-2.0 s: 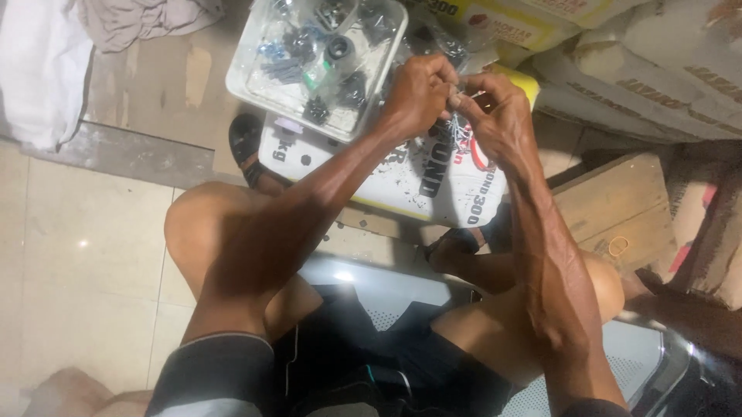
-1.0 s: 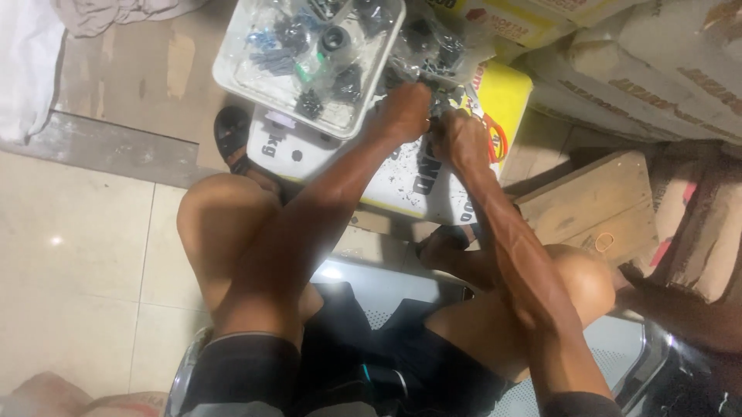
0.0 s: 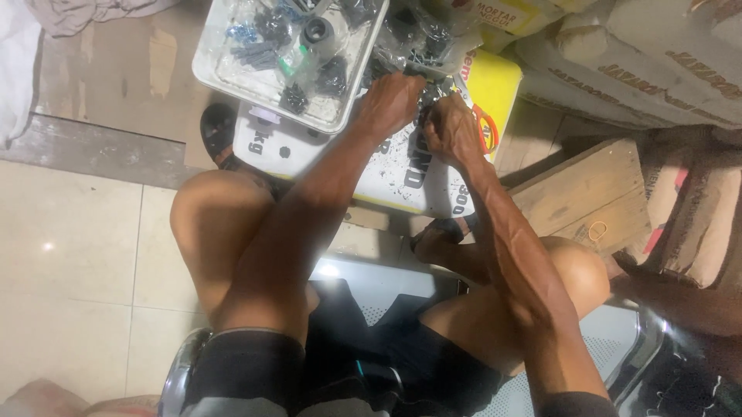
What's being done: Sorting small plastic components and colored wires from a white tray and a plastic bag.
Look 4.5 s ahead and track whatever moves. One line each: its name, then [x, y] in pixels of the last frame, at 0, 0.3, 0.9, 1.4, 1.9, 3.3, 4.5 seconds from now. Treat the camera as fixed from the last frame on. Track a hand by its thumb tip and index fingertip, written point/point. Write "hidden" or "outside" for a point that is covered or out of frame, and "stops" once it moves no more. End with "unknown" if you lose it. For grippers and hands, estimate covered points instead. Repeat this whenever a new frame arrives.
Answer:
left hand: [410, 91]/[417, 98] [406, 95]/[412, 108] [440, 78]/[445, 70] [444, 59]/[445, 53] [437, 80]/[450, 86] [424, 96]/[421, 80] [434, 70]/[437, 72]
right hand: [437, 118]/[432, 123] [437, 117]/[433, 128] [494, 107]/[497, 102] [466, 94]/[466, 74] [455, 89]/[464, 85] [436, 103]/[438, 103] [490, 53]/[480, 80]

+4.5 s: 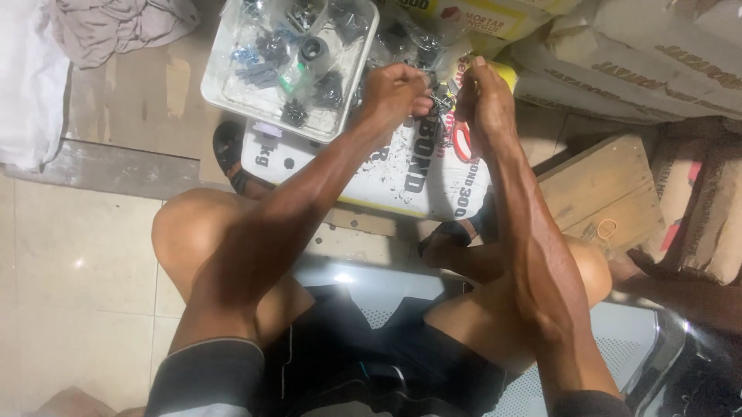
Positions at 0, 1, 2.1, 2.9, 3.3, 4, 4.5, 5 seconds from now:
left hand: [425, 81]/[428, 83] [422, 75]/[422, 77] [412, 99]/[416, 100] [428, 107]/[427, 116] [430, 83]/[427, 87] [415, 82]/[418, 84] [421, 73]/[422, 71] [419, 87]/[423, 97]
right hand: [476, 62]/[468, 87] [448, 76]/[437, 82] [447, 120]/[440, 126] [461, 119]/[459, 121] [443, 110]/[435, 97] [434, 98]/[427, 92] [447, 94]/[439, 88] [430, 98]/[428, 100]

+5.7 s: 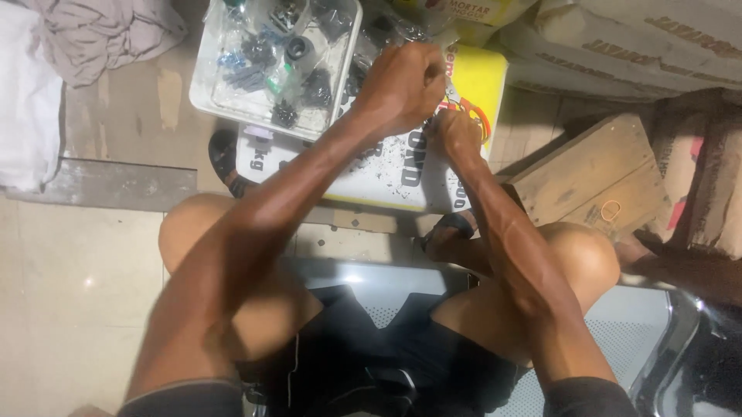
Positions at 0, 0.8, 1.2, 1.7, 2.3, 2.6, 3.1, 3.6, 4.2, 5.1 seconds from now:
small plastic component with wire: hidden hidden hidden [426, 80] [440, 66] [438, 64] [437, 73] [426, 88] [397, 86] hidden
left hand: [434, 80]/[435, 90] [438, 81]/[434, 90] [438, 83]/[435, 90] [415, 74]/[408, 90] [431, 68]/[427, 59] [429, 68]/[431, 62] [429, 71]/[432, 69] [417, 93]/[418, 97] [393, 74]/[398, 74] [387, 111]/[396, 120]
right hand: [434, 122]/[442, 133] [454, 104]/[450, 106] [423, 110]/[423, 106] [436, 85]/[428, 82] [448, 74]/[445, 63] [456, 73]/[451, 79] [453, 78]/[448, 83] [431, 92]/[420, 107] [392, 99]/[393, 69] [439, 127]/[435, 129]

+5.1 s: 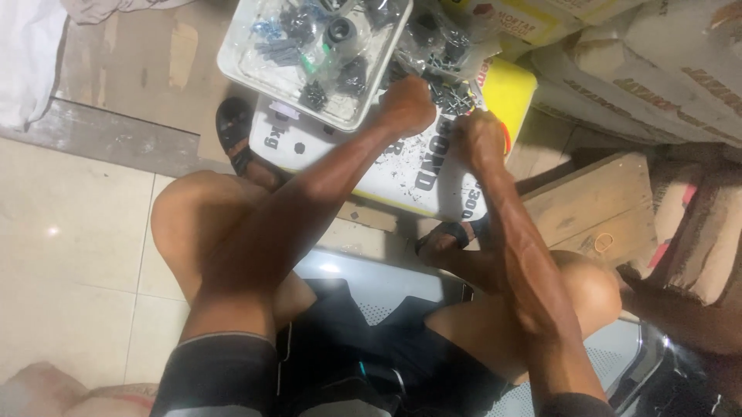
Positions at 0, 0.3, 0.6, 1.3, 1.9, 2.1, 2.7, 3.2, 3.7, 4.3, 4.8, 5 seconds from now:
small plastic component with wire: hidden hidden hidden [468, 89] [466, 90] [481, 93] [465, 86] [465, 92] [452, 93] hidden hidden hidden
left hand: [417, 109]/[424, 120] [424, 103]/[426, 116] [436, 98]/[435, 108] [458, 94]/[458, 91] [457, 88]/[457, 87] [462, 103]/[473, 106] [452, 88]/[455, 86] [456, 91]/[460, 91] [441, 98]/[447, 102] [474, 78]/[477, 86] [475, 75]/[469, 89] [478, 57]/[476, 64]
right hand: [461, 134]/[457, 134] [447, 117]/[449, 119] [437, 115]/[435, 130] [482, 87]/[476, 102] [474, 86]/[466, 97] [480, 95]/[471, 95] [477, 98]/[471, 82] [464, 105]/[455, 86] [444, 98]/[443, 101] [481, 121]/[469, 120] [459, 121]/[466, 129] [454, 103]/[463, 105]

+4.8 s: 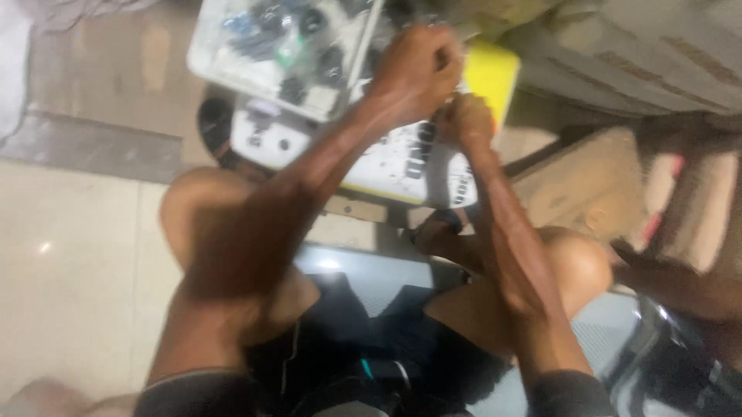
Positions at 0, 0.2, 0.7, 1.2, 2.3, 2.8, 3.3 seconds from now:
small plastic component with wire: hidden hidden hidden [474, 92] [476, 87] [474, 76] [456, 84]
left hand: [453, 70]/[449, 84] [455, 52]/[453, 59] [466, 59]/[462, 67] [472, 84]/[471, 84] [465, 79]/[475, 89] [466, 65]/[472, 76] [445, 78]/[450, 86]
right hand: [445, 117]/[453, 124] [438, 99]/[447, 100] [434, 98]/[439, 112] [476, 88]/[485, 99] [483, 94]/[480, 66] [474, 84]/[471, 72] [457, 88]/[460, 86]

